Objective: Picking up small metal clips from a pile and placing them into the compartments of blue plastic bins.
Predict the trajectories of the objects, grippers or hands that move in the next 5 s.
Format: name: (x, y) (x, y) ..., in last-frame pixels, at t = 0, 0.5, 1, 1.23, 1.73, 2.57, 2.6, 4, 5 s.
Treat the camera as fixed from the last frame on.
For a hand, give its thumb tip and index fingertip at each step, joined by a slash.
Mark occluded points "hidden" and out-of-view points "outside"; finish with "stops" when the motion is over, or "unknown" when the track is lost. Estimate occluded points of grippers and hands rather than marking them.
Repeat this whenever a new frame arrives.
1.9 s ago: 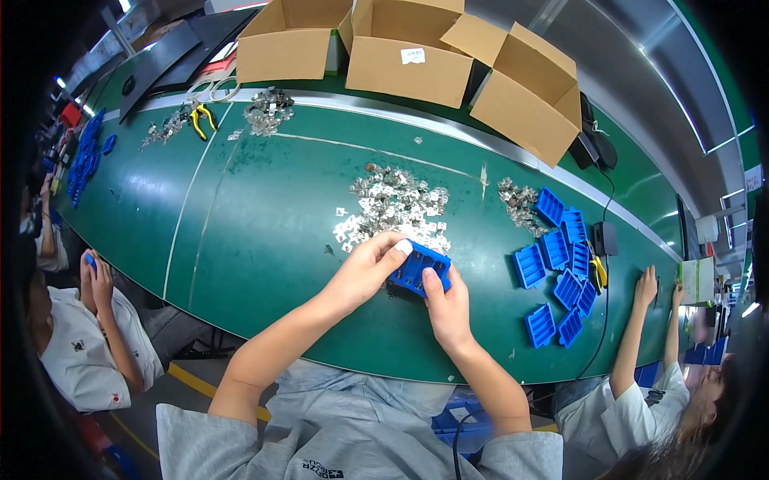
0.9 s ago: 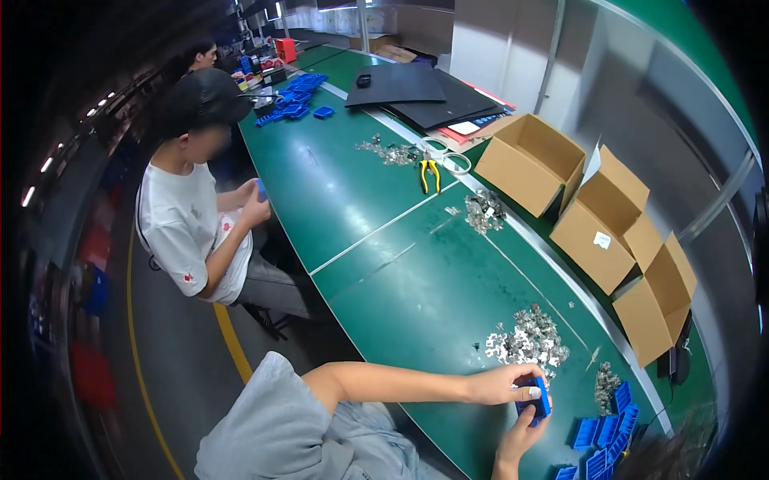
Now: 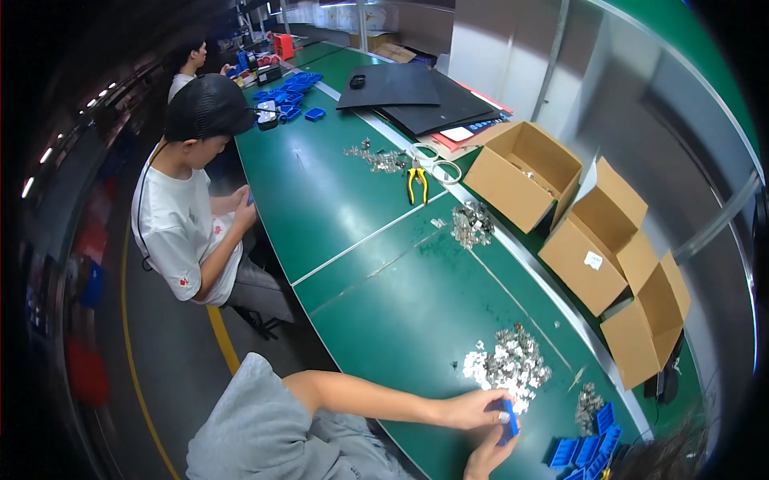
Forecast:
blue plastic compartment bin: (506, 420) (508, 413) (507, 416) (506, 419) (303, 195) (362, 216) (362, 216) hidden hidden
blue plastic compartment bin: (562, 452) (562, 452) (562, 452) (562, 452) (562, 452) (552, 436) (553, 433) (518, 419) (502, 413)
left hand: (510, 419)/(512, 410) (507, 414)/(509, 406) (509, 413)/(505, 405) (496, 409)/(498, 396) (313, 194)/(296, 183) (455, 406)/(468, 402) (455, 407)/(467, 403) (497, 403)/(507, 399) (502, 401)/(513, 400)
right hand: (498, 425)/(511, 417) (481, 424)/(493, 418) (490, 424)/(505, 410) (495, 440)/(511, 417) outside (548, 434)/(553, 433) (552, 432)/(555, 429) (525, 418)/(516, 406) (504, 419)/(499, 399)

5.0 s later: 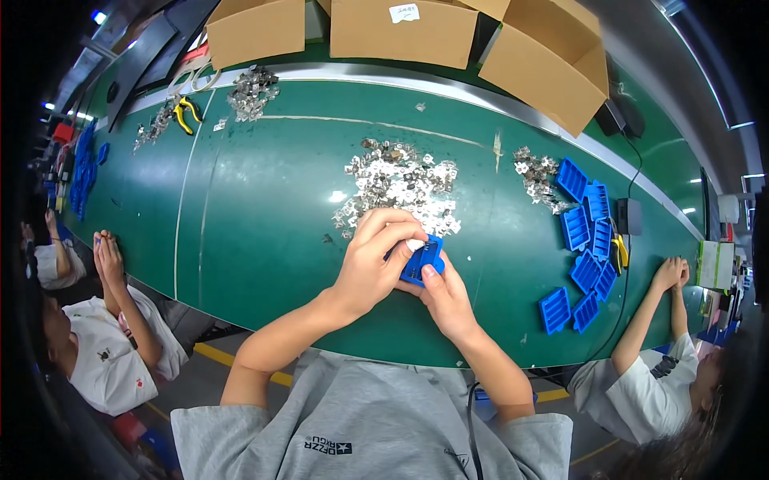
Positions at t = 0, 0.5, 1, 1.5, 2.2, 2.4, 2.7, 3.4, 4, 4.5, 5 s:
blue plastic compartment bin: (419, 260) (423, 260) (423, 260) (425, 285) (454, 259) (456, 258) (456, 260) (455, 256) (456, 252) (430, 258) (426, 259)
small metal clip: (220, 125) (220, 125) (220, 125) (220, 125) (220, 125) (220, 125) (220, 126) (308, 177) (419, 245) (417, 241) hidden
left hand: (410, 244)/(421, 236) (411, 245)/(419, 234) (413, 246)/(419, 227) (426, 278)/(438, 257) (302, 155)/(301, 137) (214, 131)/(214, 127) (223, 127)/(218, 124) (407, 250)/(419, 237) (413, 249)/(420, 240) (403, 243)/(412, 233) (404, 245)/(415, 235)
right hand: (429, 264)/(414, 239) (424, 268)/(415, 240) (426, 269)/(421, 240) (447, 265)/(432, 263) (485, 246)/(445, 245) (487, 246)/(447, 240) (481, 247)/(445, 242) (472, 249)/(444, 234) (473, 249)/(458, 235) (444, 252)/(430, 240) (434, 258)/(423, 245)

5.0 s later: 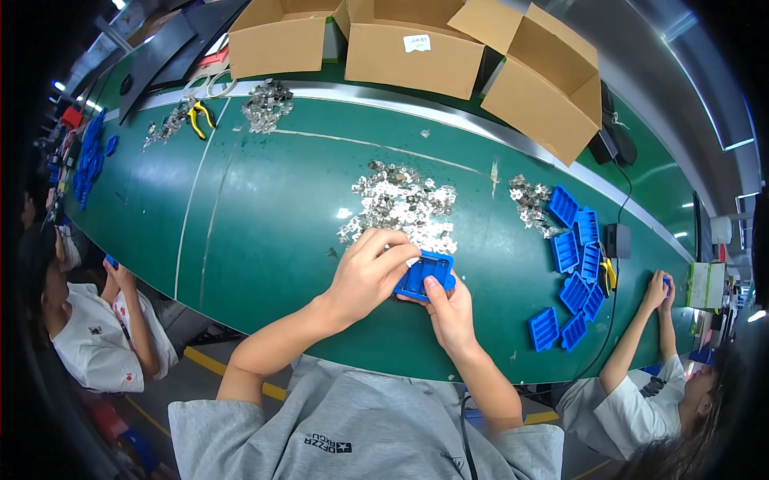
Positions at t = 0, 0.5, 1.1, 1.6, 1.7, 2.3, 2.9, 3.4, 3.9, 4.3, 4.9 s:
blue plastic compartment bin: (424, 275) (429, 288) (430, 294) (490, 265) (491, 264) (484, 262) (461, 256) (455, 262) (440, 260) (436, 263) (434, 264)
left hand: (403, 262)/(414, 253) (413, 280)/(419, 263) (413, 289)/(422, 271) (435, 185)/(447, 176) (440, 191)/(452, 183) (443, 191)/(447, 186) (424, 252)/(436, 243) (423, 250)/(432, 239) (405, 240)/(419, 230) (408, 240)/(418, 230) (413, 243)/(418, 235)
right hand: (431, 275)/(421, 263) (431, 284)/(434, 267) (424, 287)/(431, 281) (515, 252)/(484, 247) (516, 251)/(487, 246) (509, 247)/(479, 243) (487, 247)/(450, 241) (480, 252)/(449, 245) (472, 255)/(435, 243) (468, 256)/(430, 246) (464, 258)/(431, 247)

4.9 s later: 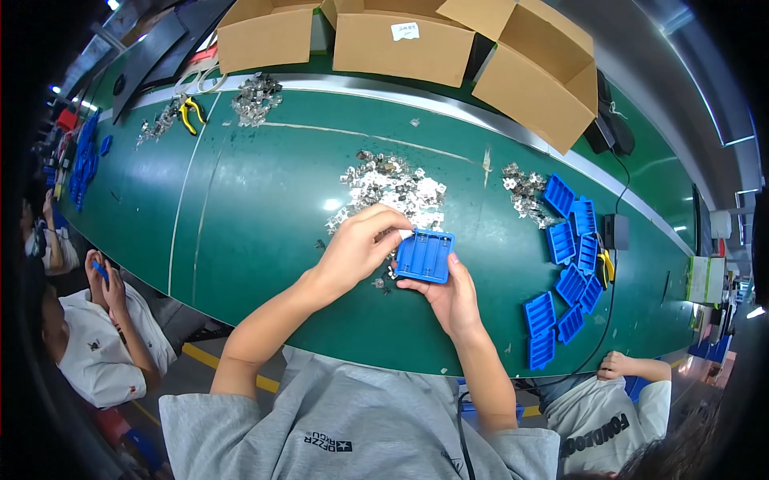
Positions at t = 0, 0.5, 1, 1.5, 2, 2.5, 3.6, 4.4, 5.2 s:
blue plastic compartment bin: (424, 256) (426, 258) (427, 257) (427, 259) (427, 259) (423, 261) (427, 278) (423, 286) (203, 212)
left hand: (402, 234)/(408, 226) (410, 232)/(417, 226) (410, 230)/(418, 233) (410, 235)/(420, 233) (409, 232)/(420, 235) (409, 233)/(422, 232) (411, 281)/(437, 257) (410, 282)/(429, 271) (192, 200)/(191, 196)
right hand: (455, 249)/(421, 238) (454, 255)/(423, 240) (462, 249)/(418, 240) (463, 254)/(420, 245) (469, 251)/(421, 240) (441, 265)/(427, 244) (417, 296)/(433, 263) (407, 310)/(427, 280) (433, 295)/(415, 263)

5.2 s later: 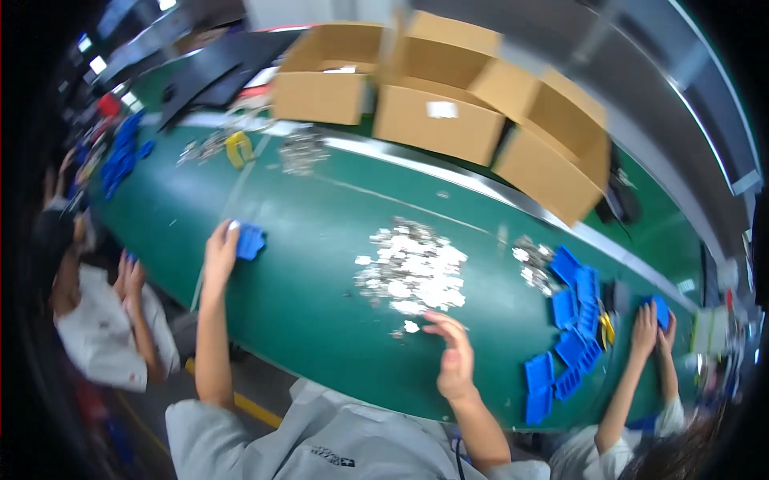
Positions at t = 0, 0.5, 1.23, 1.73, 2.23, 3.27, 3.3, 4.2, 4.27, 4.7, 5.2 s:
blue plastic compartment bin: (249, 241) (205, 239) (205, 239) (205, 239) (205, 239) hidden hidden hidden hidden hidden hidden
blue plastic compartment bin: (540, 372) (540, 372) (540, 372) (540, 372) (542, 365) (429, 309) (430, 310) (455, 310) (455, 311) (441, 314) (440, 317)
left hand: (235, 226)/(234, 222) (216, 278)/(200, 267) (221, 268)/(210, 261) (222, 267)/(213, 258) (210, 271)/(205, 259) (410, 306)/(424, 279) (411, 306)/(425, 279) (374, 267)/(380, 259) (375, 266)/(382, 259) (405, 302)/(413, 294) (401, 294)/(407, 286)
right hand: (449, 348)/(436, 320) (453, 349)/(432, 344) (498, 320)/(492, 307) (523, 356)/(504, 341) (528, 373)/(554, 364) (446, 308)/(437, 293) (446, 308)/(437, 293) (467, 305)/(449, 289) (466, 305)/(448, 289) (460, 309)/(436, 293) (460, 314)/(439, 293)

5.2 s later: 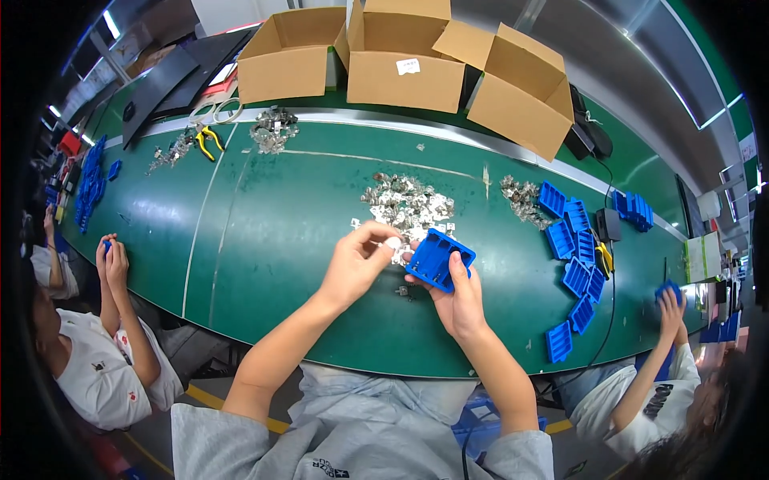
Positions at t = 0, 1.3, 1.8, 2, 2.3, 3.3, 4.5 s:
blue plastic compartment bin: (440, 260) (409, 278) (415, 288) (415, 299) (417, 295) (440, 257) (436, 262)
left hand: (394, 245)/(399, 236) (404, 266)/(407, 257) (410, 274)/(420, 260) (417, 284)/(427, 269) (413, 282)/(423, 267) (300, 172)/(296, 167) (394, 244)/(396, 240)
right hand: (461, 249)/(433, 237) (437, 259)/(398, 261) (433, 267)/(411, 266) (440, 274)/(411, 274) (438, 268)/(411, 273) (460, 242)/(429, 238) (457, 244)/(429, 245)

